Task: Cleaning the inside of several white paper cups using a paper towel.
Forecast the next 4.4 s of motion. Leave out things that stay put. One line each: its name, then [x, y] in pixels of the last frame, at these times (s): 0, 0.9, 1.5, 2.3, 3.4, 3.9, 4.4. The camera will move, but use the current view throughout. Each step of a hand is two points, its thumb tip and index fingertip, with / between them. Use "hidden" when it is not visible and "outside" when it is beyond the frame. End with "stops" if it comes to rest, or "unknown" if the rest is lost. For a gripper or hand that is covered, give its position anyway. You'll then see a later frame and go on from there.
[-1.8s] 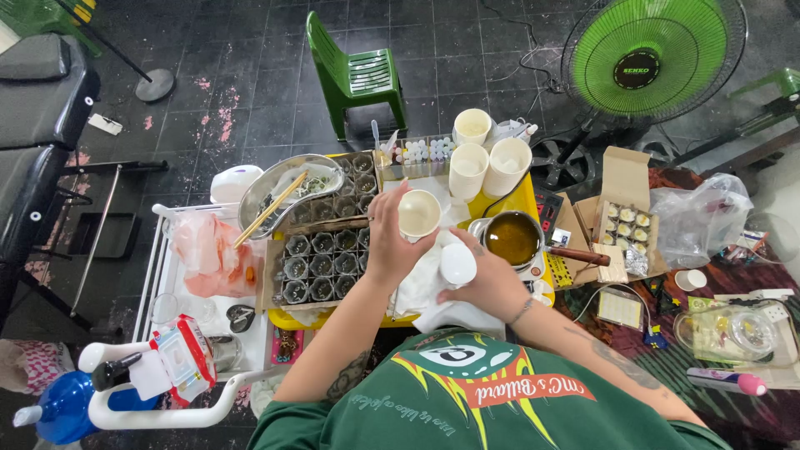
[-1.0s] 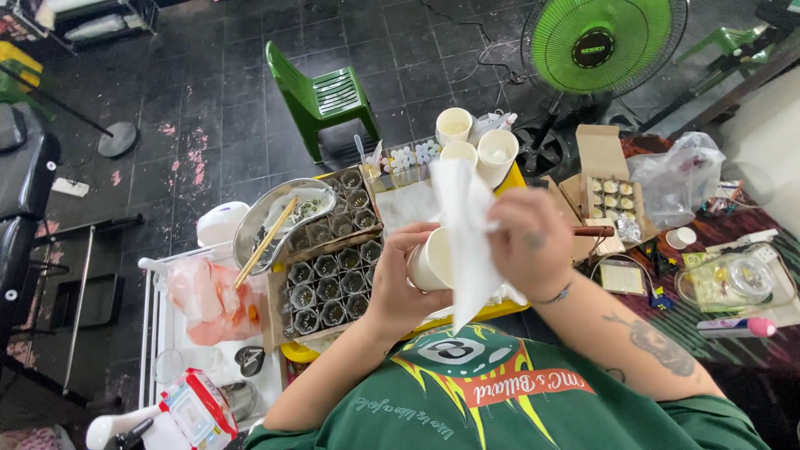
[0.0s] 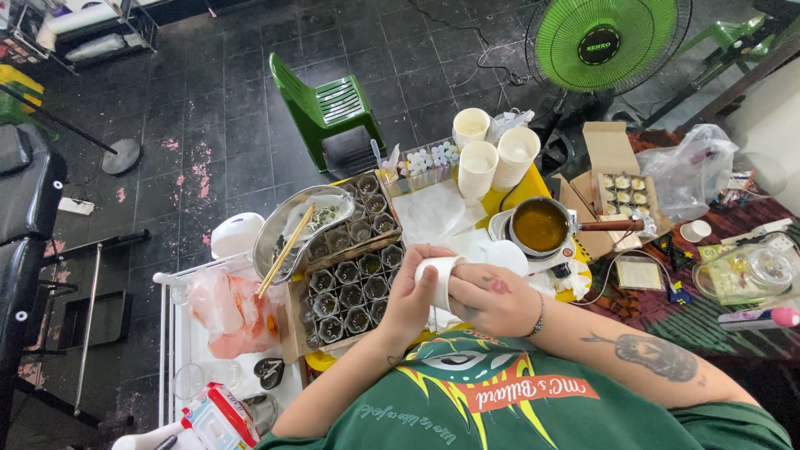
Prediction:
white paper cup: [438, 281] [434, 269] [480, 286] [486, 277] [478, 264] [491, 230] [512, 224]
white paper towel: [448, 306] [460, 261] [498, 273] [519, 286] [498, 252] [527, 253] [551, 206]
left hand: [430, 266]/[444, 259] [397, 252]/[429, 248] [464, 284]/[462, 259] [477, 282]/[464, 253] [445, 238]/[469, 238] [444, 230]/[467, 209] [458, 200]/[503, 193]
right hand: [463, 303]/[448, 286] [458, 352]/[440, 292] [534, 350]/[500, 310] [569, 313]/[487, 283] [511, 320]/[495, 289] [532, 307]/[503, 259] [531, 294]/[521, 241]

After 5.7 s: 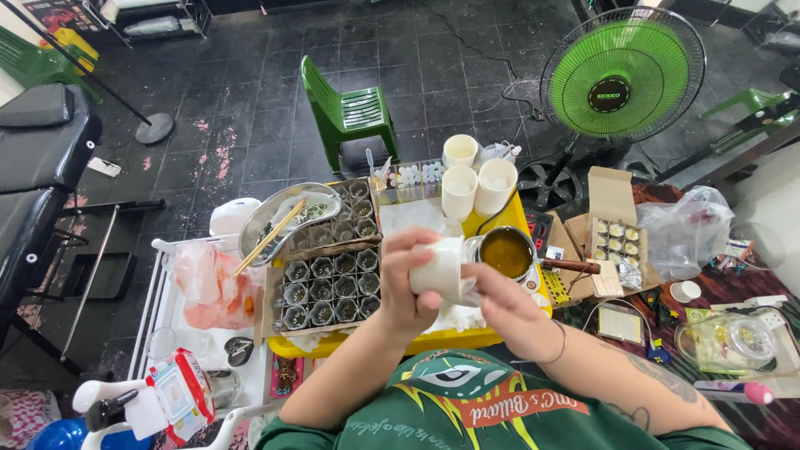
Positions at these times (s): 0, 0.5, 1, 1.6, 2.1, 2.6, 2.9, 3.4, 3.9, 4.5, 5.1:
white paper cup: [438, 270] [462, 284] [438, 244] [476, 274] [478, 279] [470, 280] [476, 276] [480, 284] [442, 257] [404, 214] [398, 212]
white paper towel: [468, 275] [469, 256] [468, 245] [447, 227] [477, 245] [452, 233] [478, 244] [458, 233] [498, 279] [571, 310] [574, 317]
left hand: [438, 303]/[426, 252] [442, 274]/[448, 241] [444, 264]/[439, 259] [486, 318]/[467, 293] [480, 317]/[471, 304] [478, 324]/[473, 292] [468, 313]/[464, 298] [475, 318]/[481, 300] [450, 288]/[444, 266] [408, 236]/[411, 230] [456, 205]/[466, 185]
right hand: [492, 303]/[458, 264] [482, 301]/[485, 291] [472, 281]/[477, 267] [477, 282]/[469, 243] [483, 283]/[460, 250] [467, 307]/[463, 271] [485, 297]/[461, 247] [483, 301]/[474, 267] [519, 257]/[494, 253] [611, 301]/[589, 293] [614, 307]/[593, 300]

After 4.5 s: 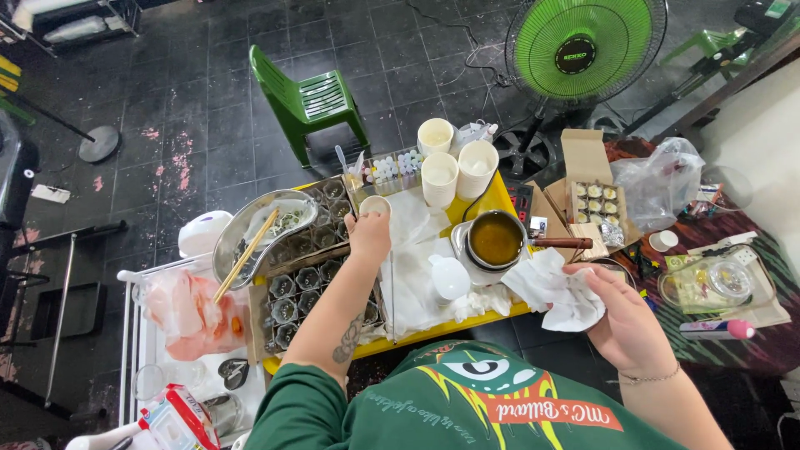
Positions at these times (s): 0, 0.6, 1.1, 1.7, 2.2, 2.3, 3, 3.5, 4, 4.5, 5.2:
white paper cup: [439, 172] [439, 172] [430, 174] [420, 175] [432, 288] [438, 290] [386, 255] [413, 235] [417, 236] [403, 252] [414, 321]
white paper towel: [554, 290] [557, 296] [559, 295] [557, 258] [433, 247] [415, 240] [498, 247] [488, 245] [478, 243] [469, 241] [439, 290]
left hand: [382, 231]/[384, 224] [425, 197]/[432, 175] [423, 195]/[422, 193] [417, 191]/[415, 189] [443, 305]/[442, 290] [447, 318]/[443, 307] [394, 276]/[395, 251] [414, 256]/[431, 233] [413, 256]/[434, 241] [417, 269]/[370, 219] [443, 335]/[421, 306]
right hand: [592, 276]/[570, 271] [595, 281]/[574, 275] [595, 279]/[573, 276] [601, 264]/[578, 242] [446, 310]/[435, 257] [459, 288]/[438, 246] [513, 267]/[508, 243] [419, 309]/[426, 258] [417, 306]/[424, 266] [492, 240]/[485, 219] [444, 370]/[442, 333]

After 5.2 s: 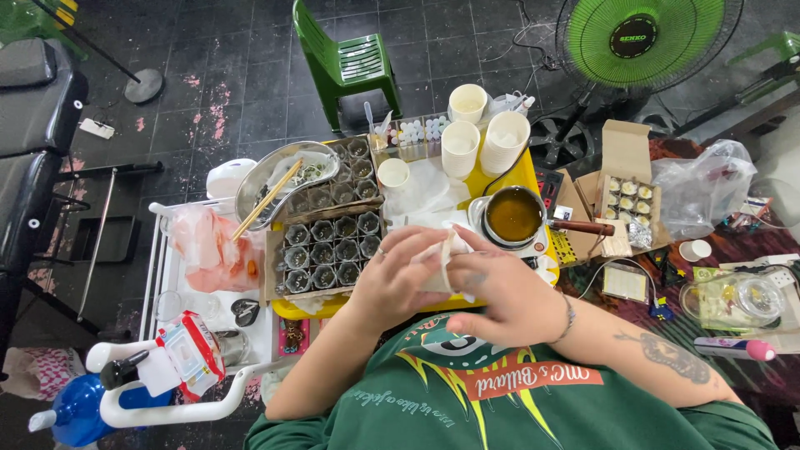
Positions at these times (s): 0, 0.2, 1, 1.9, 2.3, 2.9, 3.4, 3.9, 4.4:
white paper cup: [431, 262] [431, 267] [410, 263] [368, 264] [333, 249] [347, 252] [342, 247] [326, 249] [378, 276]
white paper towel: [458, 250] [460, 291] [453, 248] [429, 232] [397, 216] [409, 236] [401, 230] [402, 228] [415, 236]
left hand: [455, 294]/[438, 258] [456, 296]/[447, 264] [429, 261]/[415, 228] [378, 226]/[398, 222] [333, 216]/[370, 207] [353, 222]/[380, 214] [334, 207]/[372, 212] [372, 266]/[354, 223] [403, 298]/[393, 256]
right hand: [450, 326]/[453, 293] [517, 281]/[443, 262] [473, 333]/[421, 270] [397, 313]/[394, 277] [366, 334]/[367, 264] [377, 321]/[379, 271] [371, 306]/[349, 269] [380, 303]/[386, 233] [424, 255]/[433, 219]

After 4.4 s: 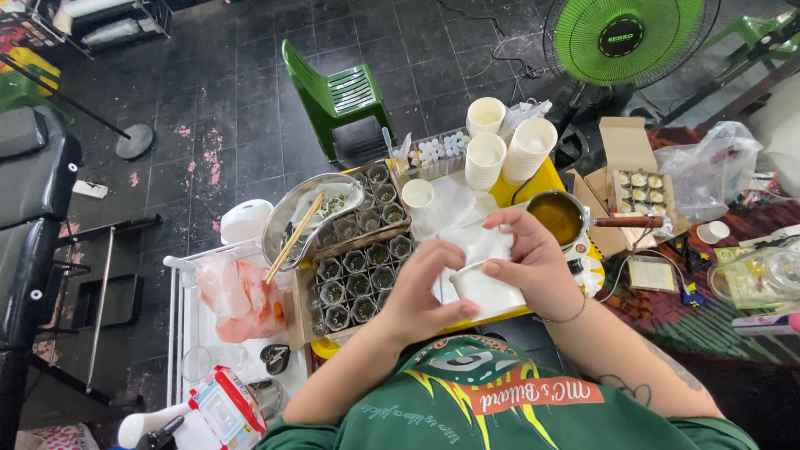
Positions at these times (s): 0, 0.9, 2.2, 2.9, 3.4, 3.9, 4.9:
white paper cup: [485, 286] [466, 266] [425, 189] stops
white paper cup: [485, 154] [485, 154] [485, 154] [496, 155] [495, 140] [446, 229] [496, 210]
white paper towel: [476, 247] hidden [583, 259] [597, 268] [596, 267] [578, 205] [516, 212]
left hand: [480, 310]/[460, 270] [458, 296]/[469, 295] [437, 210]/[430, 205] [482, 180]/[496, 168] [499, 165]/[489, 161] [466, 244]/[423, 205] [487, 226]/[513, 206]
right hand: [489, 265]/[491, 228] [482, 265]/[449, 241] [671, 250]/[640, 240] [669, 249]/[641, 245] [657, 241]/[628, 236] [588, 206]/[594, 178] [488, 279]/[491, 232]

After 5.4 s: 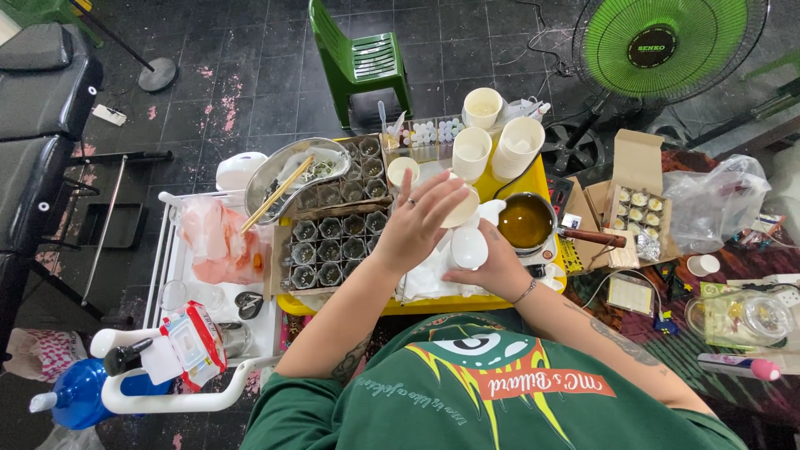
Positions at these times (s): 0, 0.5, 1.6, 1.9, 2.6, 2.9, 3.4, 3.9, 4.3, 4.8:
white paper cup: [455, 204] [433, 199] [452, 254] [448, 264] [440, 264] [439, 259] [432, 262] [441, 250] [448, 266] [455, 260]
white paper towel: [491, 211] [505, 205] [487, 251] [478, 251] [478, 236] [476, 244] [465, 247] [468, 238] [472, 243] [480, 244]
left hand: [448, 222]/[464, 190] [444, 225]/[415, 163] [460, 286]/[465, 244] [463, 293]/[456, 241] [462, 302]/[452, 233] [456, 293]/[444, 231] [452, 303]/[427, 246] [417, 234]/[437, 227] [430, 242]/[448, 243] [461, 279]/[448, 237]
right hand: [446, 279]/[464, 220] [529, 215]/[545, 167] [488, 308]/[471, 274] [510, 279]/[470, 267] [475, 298]/[458, 278] [452, 327]/[448, 264] [469, 346]/[452, 279] [438, 332]/[423, 261] [465, 304]/[454, 293] [467, 325]/[442, 280]

